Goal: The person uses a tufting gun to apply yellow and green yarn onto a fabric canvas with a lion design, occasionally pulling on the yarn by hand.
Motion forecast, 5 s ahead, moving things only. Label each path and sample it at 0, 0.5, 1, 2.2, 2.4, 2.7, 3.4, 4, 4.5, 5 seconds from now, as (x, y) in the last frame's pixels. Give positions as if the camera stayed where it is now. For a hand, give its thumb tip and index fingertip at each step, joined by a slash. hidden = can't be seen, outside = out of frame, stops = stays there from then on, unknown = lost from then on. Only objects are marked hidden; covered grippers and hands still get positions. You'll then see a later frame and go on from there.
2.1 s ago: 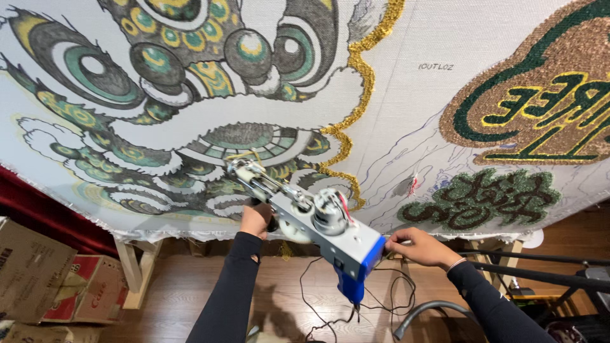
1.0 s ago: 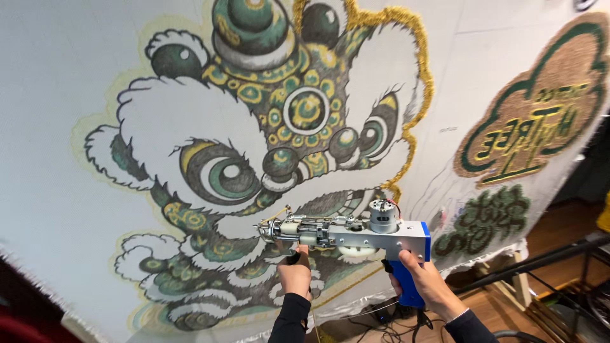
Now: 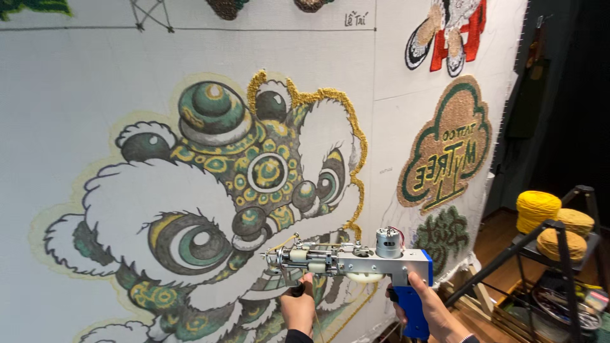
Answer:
blue and silver tufting gun: (370, 264) (381, 274) (393, 276) (401, 274) (385, 265) (370, 244) (385, 192) (391, 188) (396, 183) (396, 158)
left hand: (310, 275)/(311, 287) (322, 277)/(321, 293) (327, 282)/(328, 294) (338, 278)/(338, 288) (327, 275)/(327, 286) (315, 256)/(316, 273) (331, 209)/(335, 223) (335, 203)/(340, 218) (338, 200)/(341, 207) (336, 183)/(337, 198)
right hand: (413, 271)/(389, 288) (427, 283)/(404, 299) (436, 293)/(411, 307) (444, 287)/(420, 304) (426, 275)/(407, 290) (406, 252)/(388, 270) (420, 195)/(406, 212) (428, 190)/(411, 211) (434, 185)/(416, 207) (427, 165)/(417, 185)

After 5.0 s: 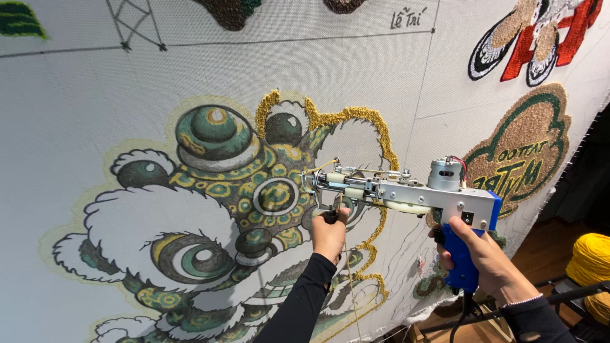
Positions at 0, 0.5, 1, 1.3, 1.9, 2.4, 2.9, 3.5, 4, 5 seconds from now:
blue and silver tufting gun: (419, 196) (424, 176) (410, 121) (411, 119) (400, 116) (374, 116) (372, 112) (376, 116) (438, 112) (416, 119)
left hand: (346, 209)/(345, 223) (348, 185)/(343, 189) (342, 141)/(338, 146) (344, 143)/(341, 148) (337, 141)/(335, 149) (322, 133)/(316, 143) (323, 122)/(312, 138) (322, 123)/(322, 126) (351, 138)/(355, 140) (343, 151)/(345, 156)
right hand: (454, 219)/(438, 235) (444, 211)/(436, 224) (425, 157)/(418, 175) (423, 155)/(417, 173) (400, 152)/(402, 165) (360, 149)/(365, 158) (360, 144)/(363, 154) (366, 149)/(367, 162) (452, 149)/(426, 155) (424, 152)/(407, 165)

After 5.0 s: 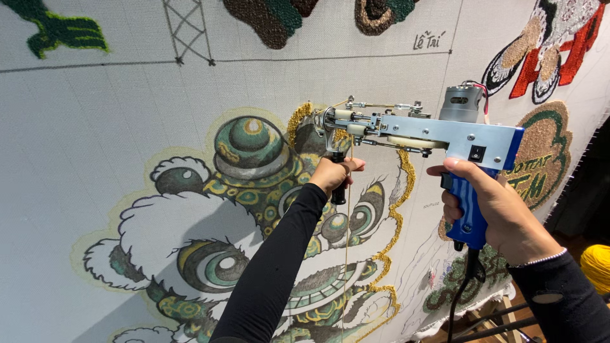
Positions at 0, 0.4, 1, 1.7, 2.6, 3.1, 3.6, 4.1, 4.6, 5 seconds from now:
blue and silver tufting gun: (434, 131) (408, 132) (388, 129) (412, 122) (438, 130) (429, 129) (394, 130) (387, 124) (405, 119) (446, 127)
left hand: (360, 162)/(361, 167) (348, 149)/(347, 157) (337, 140)/(332, 156) (344, 143)/(351, 139) (360, 158)/(360, 162) (355, 158)/(354, 163) (339, 146)/(336, 154) (332, 137)/(331, 143) (343, 141)/(345, 135) (367, 147)/(369, 150)
right hand: (448, 162)/(430, 174) (414, 161)/(408, 172) (388, 157)/(390, 171) (421, 152)/(410, 163) (457, 161)/(433, 174) (443, 158)/(423, 171) (397, 160)/(394, 170) (388, 152)/(386, 164) (409, 148)/(399, 162) (466, 161)/(440, 171)

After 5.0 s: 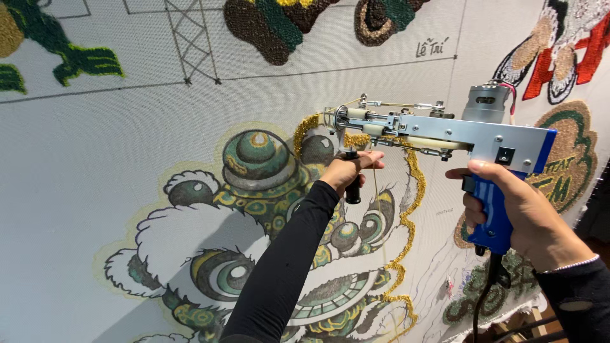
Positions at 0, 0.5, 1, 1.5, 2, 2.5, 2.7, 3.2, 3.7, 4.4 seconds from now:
blue and silver tufting gun: (456, 133) (448, 139) (437, 138) (403, 136) (403, 132) (435, 134) (472, 138) (502, 165) (420, 212) (406, 278)
yellow yarn strand: (380, 238) (380, 238) (380, 238) (380, 238) (380, 238) (380, 238) (380, 238) (380, 238) (491, 335) hidden
left hand: (377, 155)/(379, 158) (377, 165)/(380, 167) (372, 162)/(372, 166) (353, 149)/(355, 152) (349, 144)/(350, 144) (368, 148)/(372, 151) (385, 153)/(390, 159) (408, 190)/(413, 190) (356, 214)/(360, 217) (347, 256)/(348, 259)
right hand: (476, 168)/(451, 179) (466, 173)/(444, 184) (453, 170)/(436, 181) (406, 164)/(407, 172) (403, 157)/(403, 171) (451, 168)/(433, 175) (493, 169)/(462, 179) (430, 254)/(417, 229) outside (609, 225)/(574, 227)

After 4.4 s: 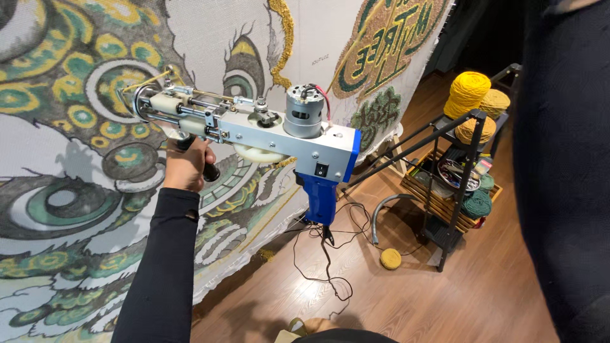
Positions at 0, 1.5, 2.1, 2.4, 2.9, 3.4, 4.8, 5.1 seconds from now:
blue and silver tufting gun: (276, 143) (302, 10) outside outside outside outside outside outside
left hand: (206, 138)/(207, 140) (230, 65)/(236, 68) outside outside outside outside outside outside
right hand: (439, 12)/(410, 25) (334, 40)/(326, 70) outside outside outside outside outside outside

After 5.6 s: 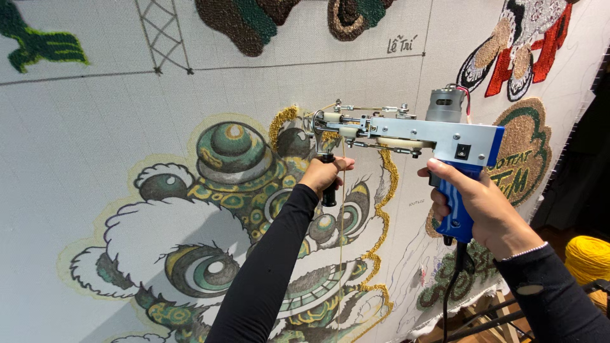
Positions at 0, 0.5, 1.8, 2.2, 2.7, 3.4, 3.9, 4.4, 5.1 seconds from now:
blue and silver tufting gun: (419, 131) (417, 130) (378, 122) (394, 126) (433, 129) (422, 128) (394, 123) (380, 125) (402, 120)
left hand: (349, 161)/(351, 164) (346, 162)/(347, 167) (324, 134)/(325, 147) (333, 140)/(335, 148) (355, 158)/(353, 163) (348, 160)/(351, 163) (335, 151)/(334, 156) (326, 143)/(324, 150) (337, 145)/(338, 142)
right hand: (431, 166)/(423, 177) (427, 163)/(419, 175) (373, 149)/(378, 165) (395, 157)/(390, 165) (442, 162)/(425, 170) (431, 162)/(421, 173) (398, 157)/(399, 167) (378, 152)/(381, 166) (406, 149)/(399, 164)

